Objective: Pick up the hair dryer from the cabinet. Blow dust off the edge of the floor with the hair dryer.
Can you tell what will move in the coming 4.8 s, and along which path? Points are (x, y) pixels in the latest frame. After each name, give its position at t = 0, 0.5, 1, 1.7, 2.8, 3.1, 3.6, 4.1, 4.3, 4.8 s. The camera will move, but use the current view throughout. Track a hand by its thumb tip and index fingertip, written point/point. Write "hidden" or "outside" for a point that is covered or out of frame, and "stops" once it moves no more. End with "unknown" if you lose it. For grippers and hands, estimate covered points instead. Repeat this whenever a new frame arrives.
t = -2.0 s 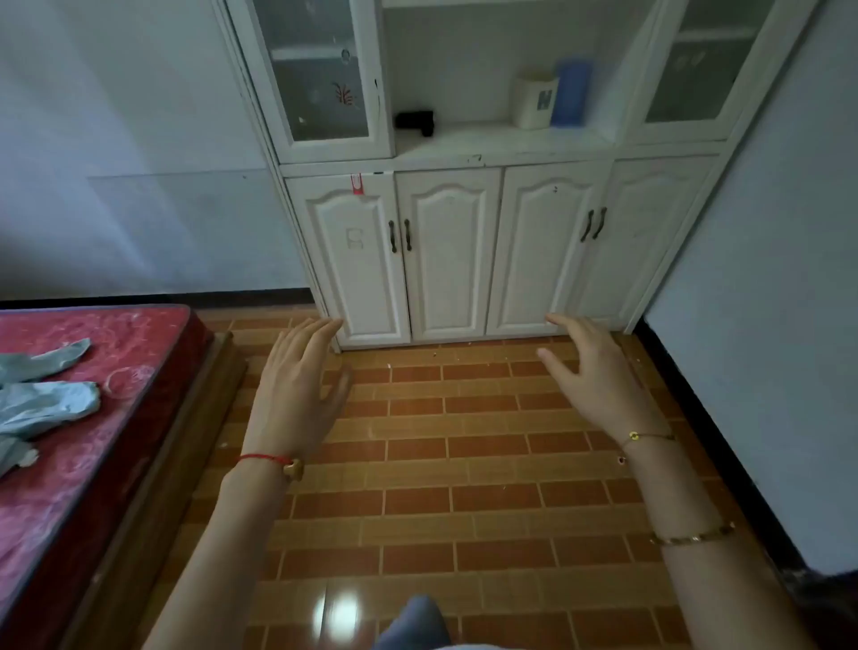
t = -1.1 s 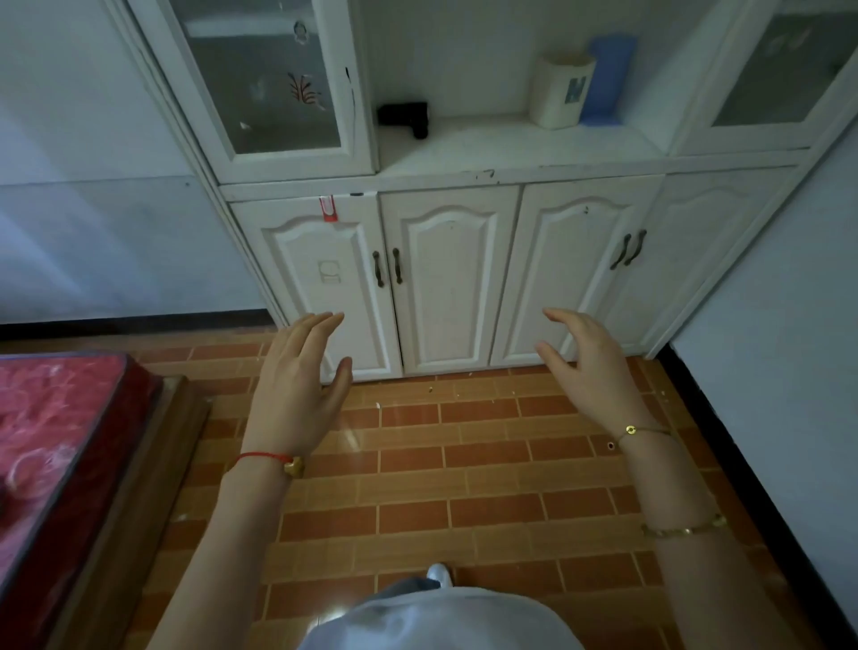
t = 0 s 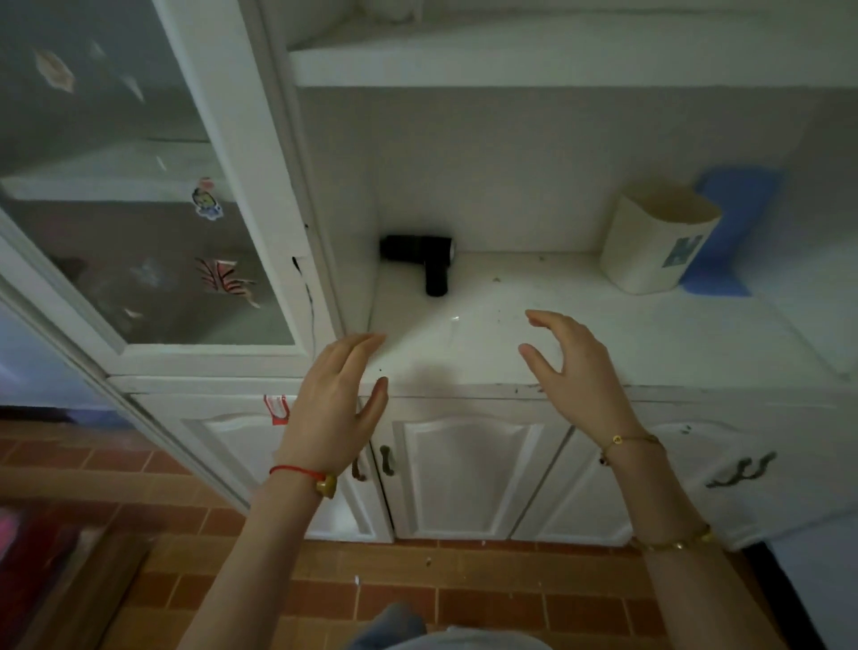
black handheld hair dryer: (425, 252) (425, 252) (426, 250) (452, 239) (664, 396) (822, 514) outside outside outside outside
left hand: (382, 380)/(380, 338) (418, 331)/(416, 311) (417, 331)/(412, 316) (417, 332)/(411, 318) (523, 389)/(532, 385) (633, 450)/(642, 443) (852, 563)/outside outside outside outside
right hand: (523, 344)/(526, 313) (460, 274)/(467, 265) (425, 260)/(443, 276) (443, 253)/(445, 260) (664, 408)/(633, 414) (809, 531)/(764, 521) outside outside outside outside

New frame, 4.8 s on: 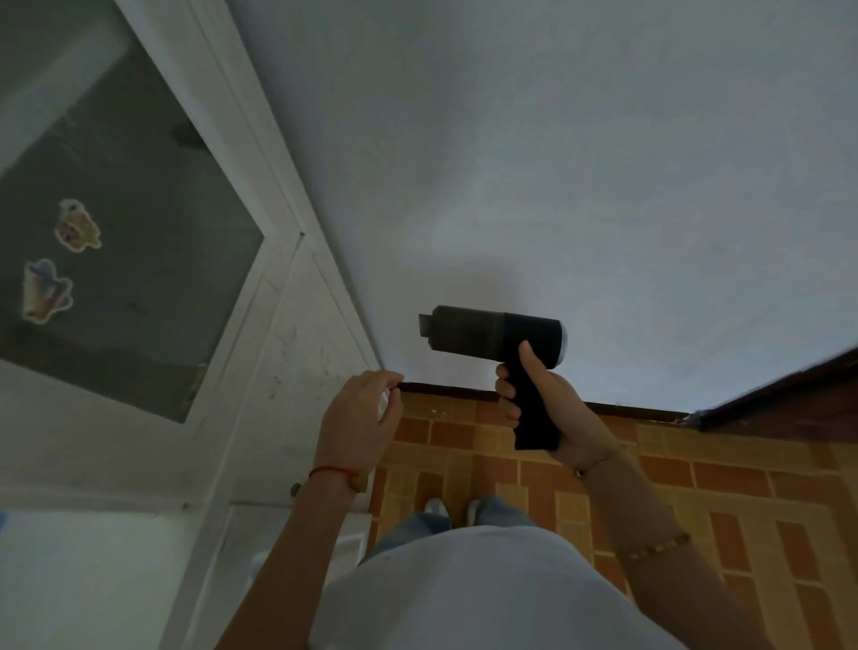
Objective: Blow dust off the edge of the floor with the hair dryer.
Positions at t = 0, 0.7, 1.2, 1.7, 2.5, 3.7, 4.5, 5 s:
black handheld hair dryer: (512, 340) (496, 325) (468, 383) (453, 411) (438, 414) (412, 396) (401, 410) (391, 425)
left hand: (395, 390)/(398, 374) (399, 371)/(399, 367) (403, 409)/(403, 407) (408, 444)/(406, 437) (408, 450)/(403, 437) (395, 452)/(387, 442) (394, 453)/(387, 442) (389, 469)/(382, 459)
right hand: (517, 346)/(499, 376) (494, 335)/(495, 352) (463, 391)/(466, 396) (449, 417)/(453, 420) (433, 421)/(439, 417) (406, 403)/(414, 389) (398, 419)/(401, 407) (392, 435)/(392, 427)

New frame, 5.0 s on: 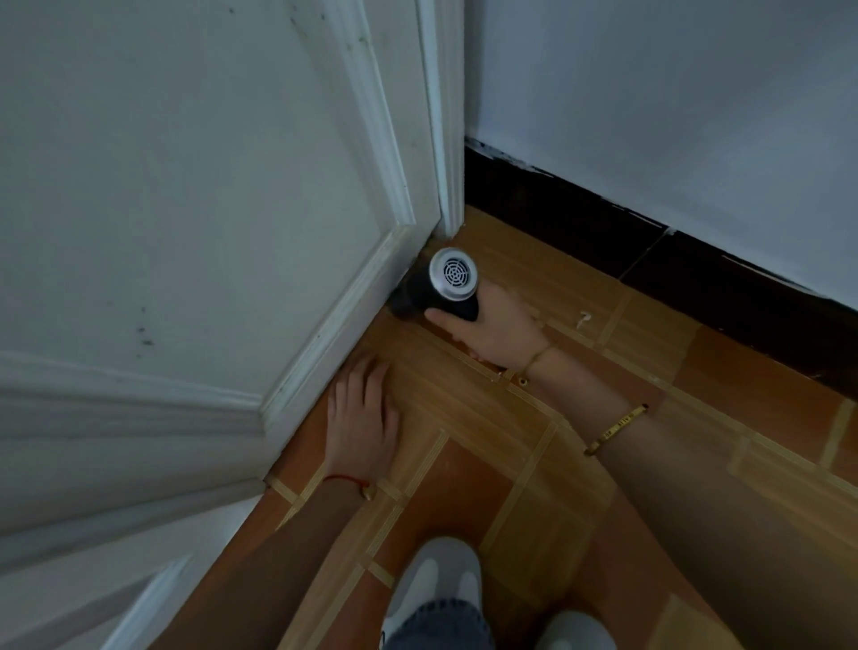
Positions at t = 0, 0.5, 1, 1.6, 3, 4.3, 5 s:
black handheld hair dryer: (438, 285) (533, 323) (543, 381) (576, 444) (665, 326) (771, 400) (764, 368)
left hand: (387, 400)/(383, 365) (412, 394)/(411, 360) (417, 398)/(418, 363) (434, 397)/(438, 364) (505, 379)/(500, 340) (569, 391)/(571, 352) (569, 392)/(571, 352)
right hand: (430, 312)/(441, 292) (517, 346)/(530, 320) (523, 405)/(541, 354) (569, 470)/(576, 446) (639, 339)/(671, 316) (739, 406)/(753, 409) (734, 372)/(781, 361)

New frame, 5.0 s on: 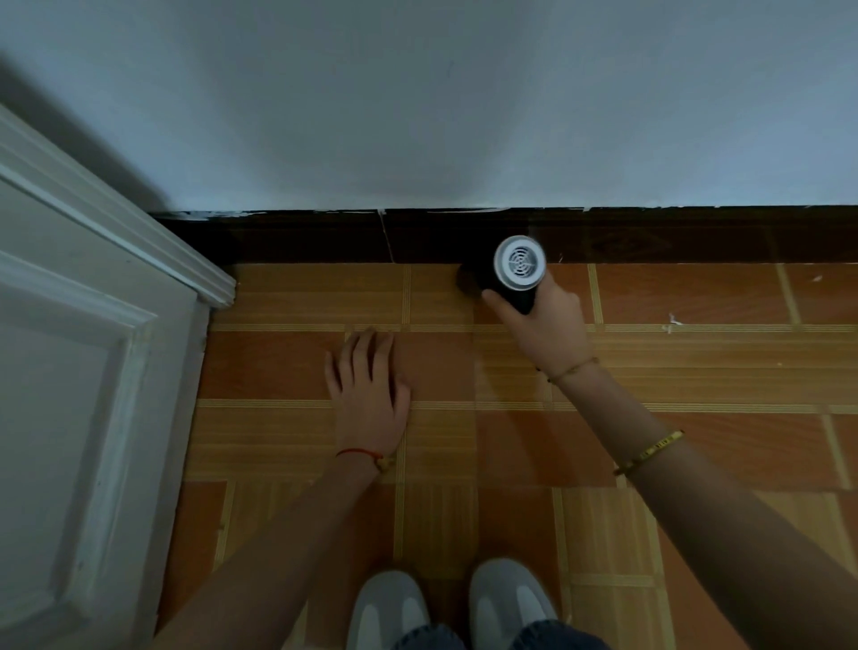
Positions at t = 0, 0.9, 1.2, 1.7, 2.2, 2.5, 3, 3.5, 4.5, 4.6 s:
black handheld hair dryer: (507, 275) (542, 277) (606, 273) (627, 281) (636, 282) (683, 303) (674, 341) (677, 360) (703, 276) (688, 279)
left hand: (397, 375)/(385, 340) (397, 375)/(385, 341) (434, 365)/(427, 331) (471, 359)/(460, 325) (470, 363)/(461, 325) (470, 364)/(461, 325) (470, 364)/(461, 326) (534, 366)/(530, 330) stops
right hand: (486, 291)/(518, 262) (518, 294)/(548, 269) (581, 286)/(618, 267) (602, 291)/(636, 271) (610, 296)/(640, 278) (651, 314)/(676, 307) (648, 355)/(672, 353) (655, 381)/(673, 377) (677, 290)/(709, 269) (666, 291)/(695, 268)

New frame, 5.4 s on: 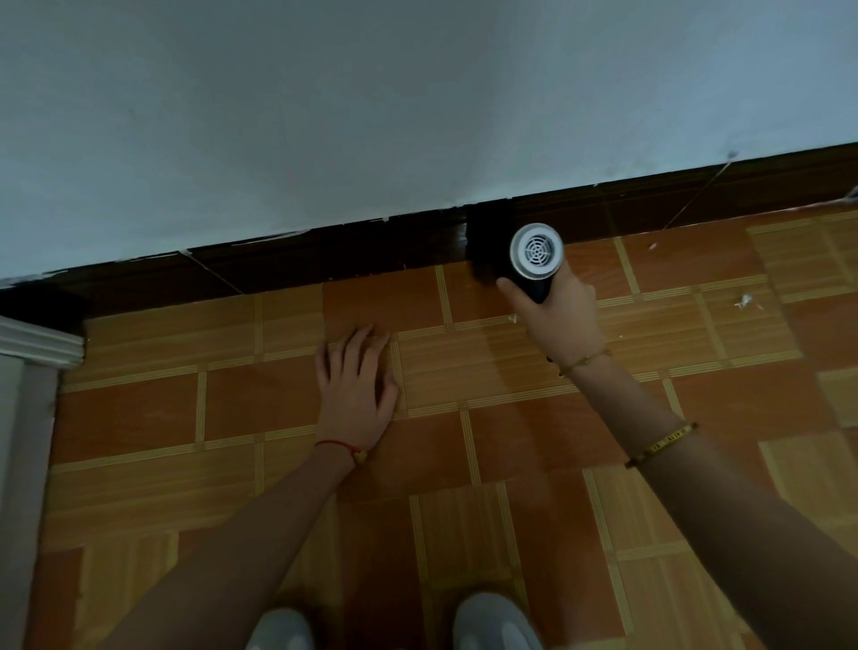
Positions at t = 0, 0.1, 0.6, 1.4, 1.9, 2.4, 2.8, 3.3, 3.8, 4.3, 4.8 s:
black handheld hair dryer: (524, 261) (504, 267) (486, 274) (537, 270) (528, 295) (577, 281) (557, 298) (544, 269) (554, 259) (552, 262) (588, 257)
left hand: (387, 373)/(384, 338) (386, 374)/(383, 339) (388, 374)/(384, 337) (401, 361)/(387, 325) (411, 359)/(403, 324) (413, 359)/(404, 324) (413, 359)/(404, 324) (413, 362)/(405, 324) (414, 362)/(404, 325) (413, 358)/(403, 324) (449, 357)/(437, 322)
right hand: (500, 280)/(532, 253) (481, 288)/(510, 256) (470, 295)/(490, 287) (507, 287)/(538, 285) (507, 315)/(526, 313) (551, 294)/(575, 289) (530, 315)/(555, 303) (511, 284)/(546, 274) (524, 275)/(564, 251) (528, 280)/(560, 254) (565, 277)/(589, 251)

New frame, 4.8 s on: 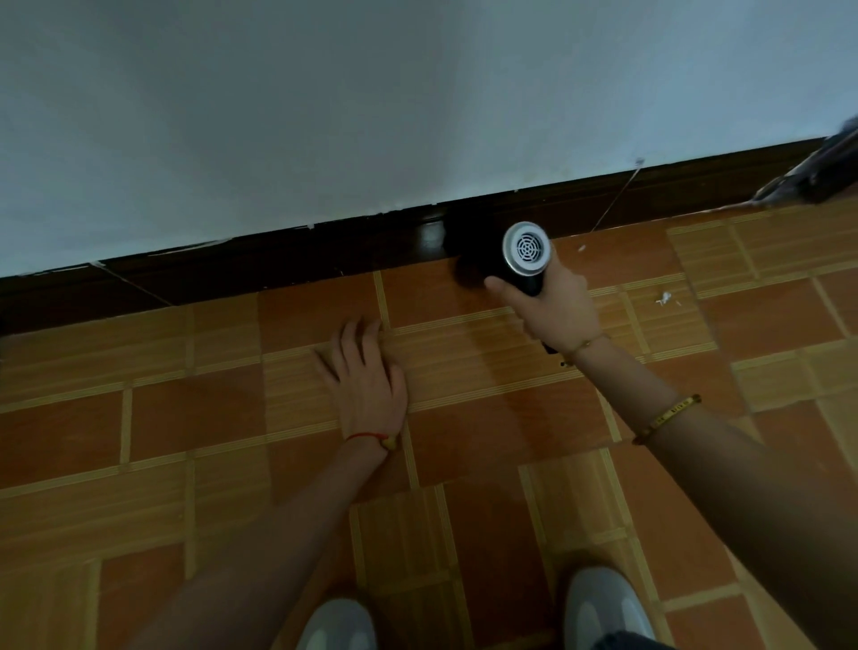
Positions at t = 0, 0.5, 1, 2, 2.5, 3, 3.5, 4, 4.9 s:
black handheld hair dryer: (512, 259) (530, 266) (557, 273) (611, 293) (609, 278) (619, 253) (629, 234) (625, 236) (634, 246)
left hand: (387, 362)/(374, 327) (399, 357)/(383, 324) (408, 359)/(390, 325) (471, 359)/(455, 326) (471, 359)/(456, 325) (469, 360)/(458, 324) (467, 360)/(456, 326) (469, 361)/(456, 324) (544, 336)/(535, 304)
right hand: (490, 279)/(516, 253) (512, 289)/(530, 273) (541, 293)/(559, 264) (595, 317)/(612, 302) (587, 296)/(615, 266) (598, 269)/(626, 243) (605, 249)/(636, 232) (600, 251)/(635, 229) (614, 266)/(639, 242)

